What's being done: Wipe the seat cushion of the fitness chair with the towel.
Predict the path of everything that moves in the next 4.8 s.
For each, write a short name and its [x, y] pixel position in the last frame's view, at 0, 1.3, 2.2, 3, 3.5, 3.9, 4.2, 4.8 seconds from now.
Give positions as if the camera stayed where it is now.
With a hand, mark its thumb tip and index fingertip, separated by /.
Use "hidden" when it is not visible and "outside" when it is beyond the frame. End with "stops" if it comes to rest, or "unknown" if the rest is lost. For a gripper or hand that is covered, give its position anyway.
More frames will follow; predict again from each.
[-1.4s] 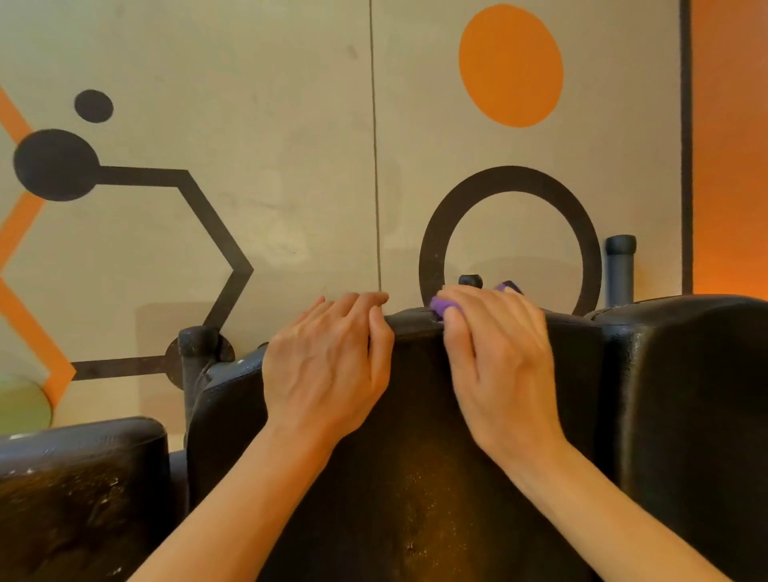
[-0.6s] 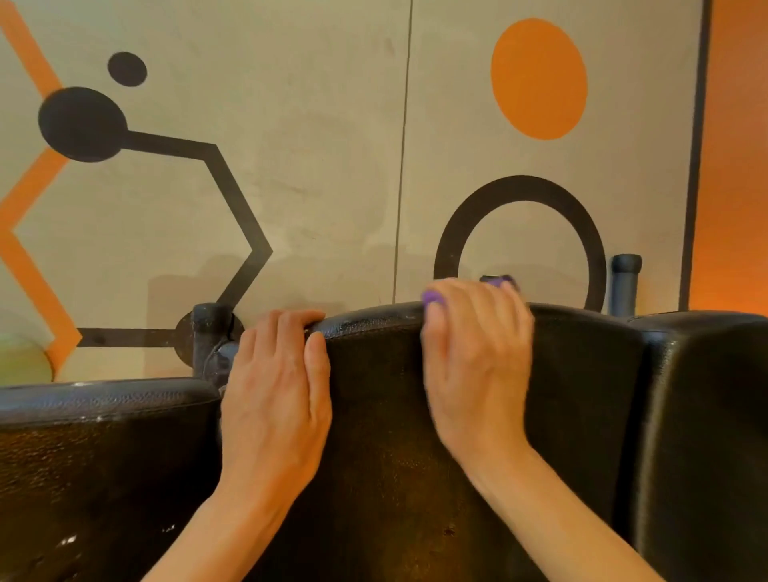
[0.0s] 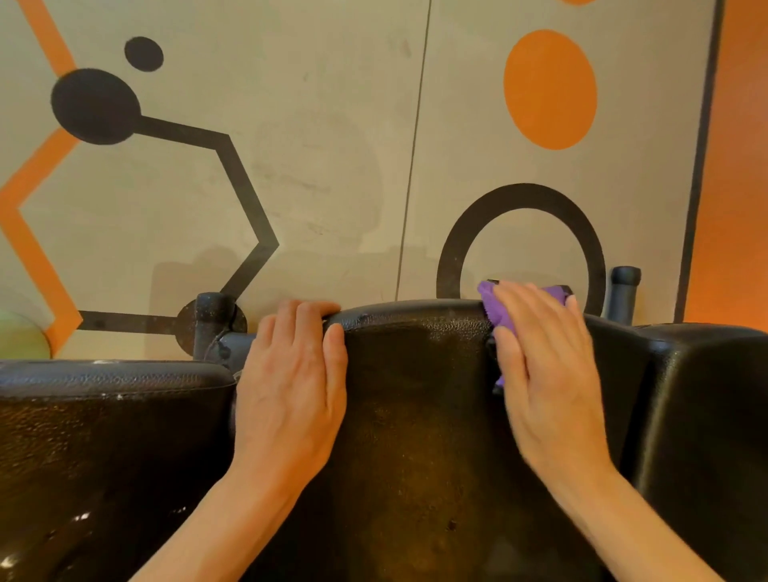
purple towel with black trim: [518, 312] [396, 301] [317, 324] [373, 507] outside outside outside outside
left hand: [333, 323]/[339, 312] [222, 391]/[228, 347] [216, 388]/[226, 366] [275, 552]/[303, 474] outside outside outside outside
right hand: [505, 326]/[500, 283] [362, 305]/[362, 310] [264, 353]/[278, 335] [344, 520]/[352, 461] outside outside outside outside

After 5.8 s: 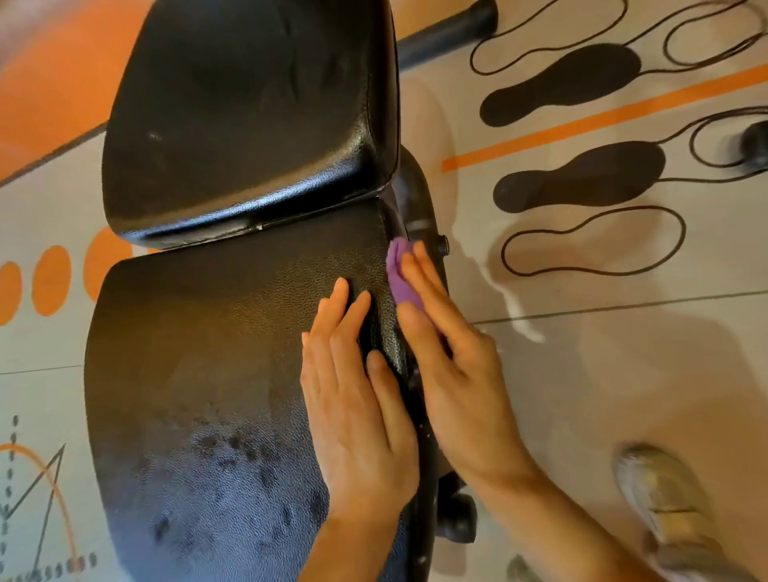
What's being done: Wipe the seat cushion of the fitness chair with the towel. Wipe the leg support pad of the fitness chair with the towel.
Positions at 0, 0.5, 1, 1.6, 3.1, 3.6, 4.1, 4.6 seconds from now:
purple towel with black trim: [406, 282] [412, 268] [408, 336] [419, 453] [431, 470] outside outside outside
left hand: [371, 350]/[367, 292] [370, 395]/[369, 338] [370, 498]/[369, 435] [370, 492]/[368, 431] [348, 570]/[340, 503] outside/[340, 525] outside outside
right hand: [403, 312]/[403, 254] [413, 253]/[399, 212] [400, 377]/[403, 319] [411, 474]/[411, 413] [411, 482]/[442, 426] outside outside outside

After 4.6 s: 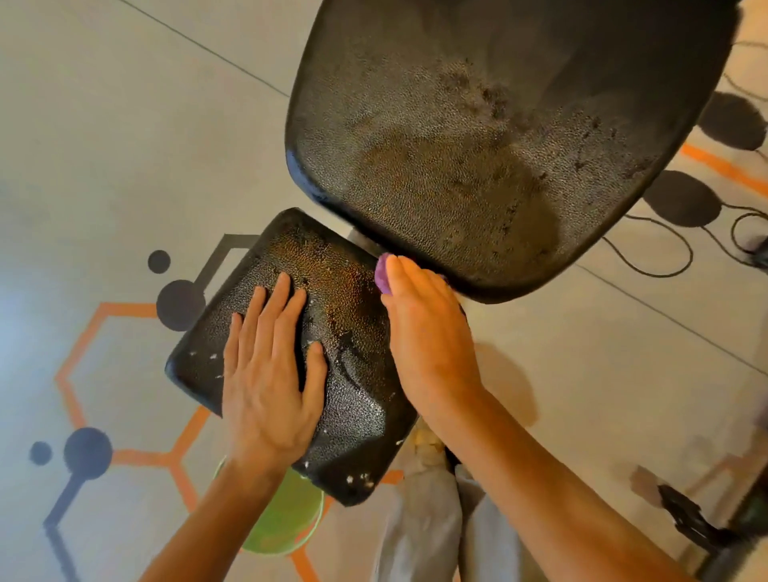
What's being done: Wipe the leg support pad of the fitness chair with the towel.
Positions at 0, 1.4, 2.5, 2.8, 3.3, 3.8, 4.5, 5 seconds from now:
purple towel with black trim: [389, 278] [296, 214] [355, 401] [387, 355] [342, 428] [348, 420] [382, 290] [308, 359]
left hand: [314, 339]/[298, 289] [306, 341]/[298, 287] [300, 340]/[298, 295] [301, 340]/[300, 296] [275, 346]/[286, 297] [267, 348]/[286, 298] [269, 348]/[288, 299] [241, 352]/[260, 303]
right hand: [389, 293]/[390, 262] [292, 208]/[290, 203] [327, 436]/[341, 380] [357, 377]/[380, 330] [310, 467]/[329, 404] [320, 463]/[337, 400] [339, 307]/[365, 264] [274, 374]/[304, 323]

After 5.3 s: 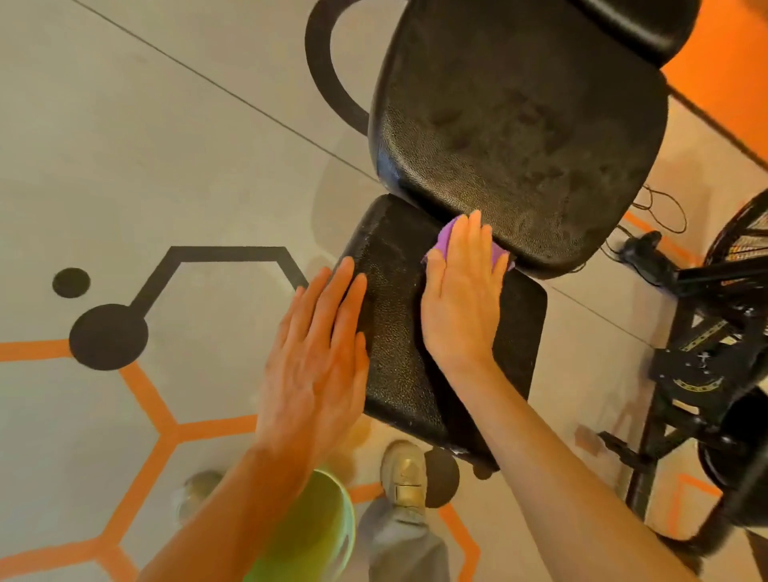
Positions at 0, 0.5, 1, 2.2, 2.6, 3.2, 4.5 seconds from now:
purple towel with black trim: [468, 250] [419, 295] [383, 293] [348, 220] [338, 227] [293, 330] [375, 372]
left hand: [352, 329]/[350, 277] [355, 330]/[352, 280] [345, 321]/[346, 272] [300, 371]/[268, 311] [293, 365]/[234, 321] [271, 382]/[240, 321] [269, 407]/[298, 306]
right hand: [440, 252]/[467, 215] [386, 312]/[406, 260] [352, 320]/[363, 263] [340, 221]/[333, 228] [333, 214]/[342, 246] [276, 351]/[272, 354] [372, 386]/[341, 352]

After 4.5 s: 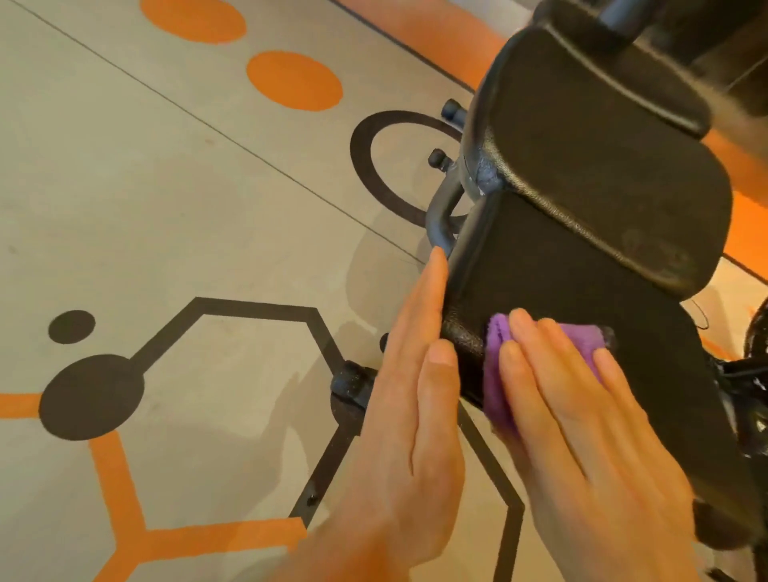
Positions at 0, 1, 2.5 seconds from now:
purple towel with black trim: [538, 366] [646, 481] outside
left hand: [473, 336]/[449, 255] [482, 346]/[513, 251] [718, 466]/[692, 379]
right hand: [511, 404]/[503, 322] [622, 502]/[620, 431] [707, 554]/outside

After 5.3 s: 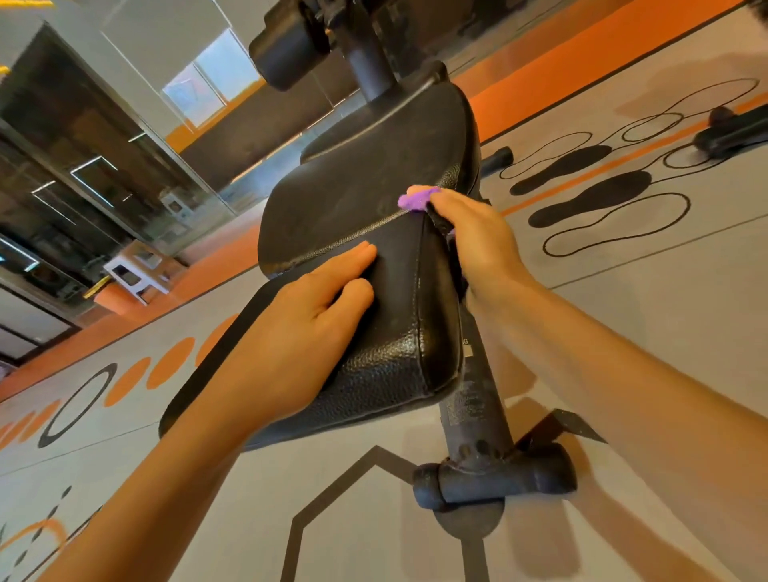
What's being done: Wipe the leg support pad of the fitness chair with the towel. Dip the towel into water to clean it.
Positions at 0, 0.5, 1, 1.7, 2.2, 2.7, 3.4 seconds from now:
purple towel with black trim: [427, 210] [434, 216] [443, 368] [447, 519] hidden outside outside
left hand: [366, 276]/[386, 231] [369, 272]/[384, 230] [377, 273]/[373, 230] [310, 372]/[383, 316] outside outside outside
right hand: [419, 207]/[408, 197] [430, 207]/[418, 204] [431, 306]/[437, 257] [412, 438]/[473, 387] unknown

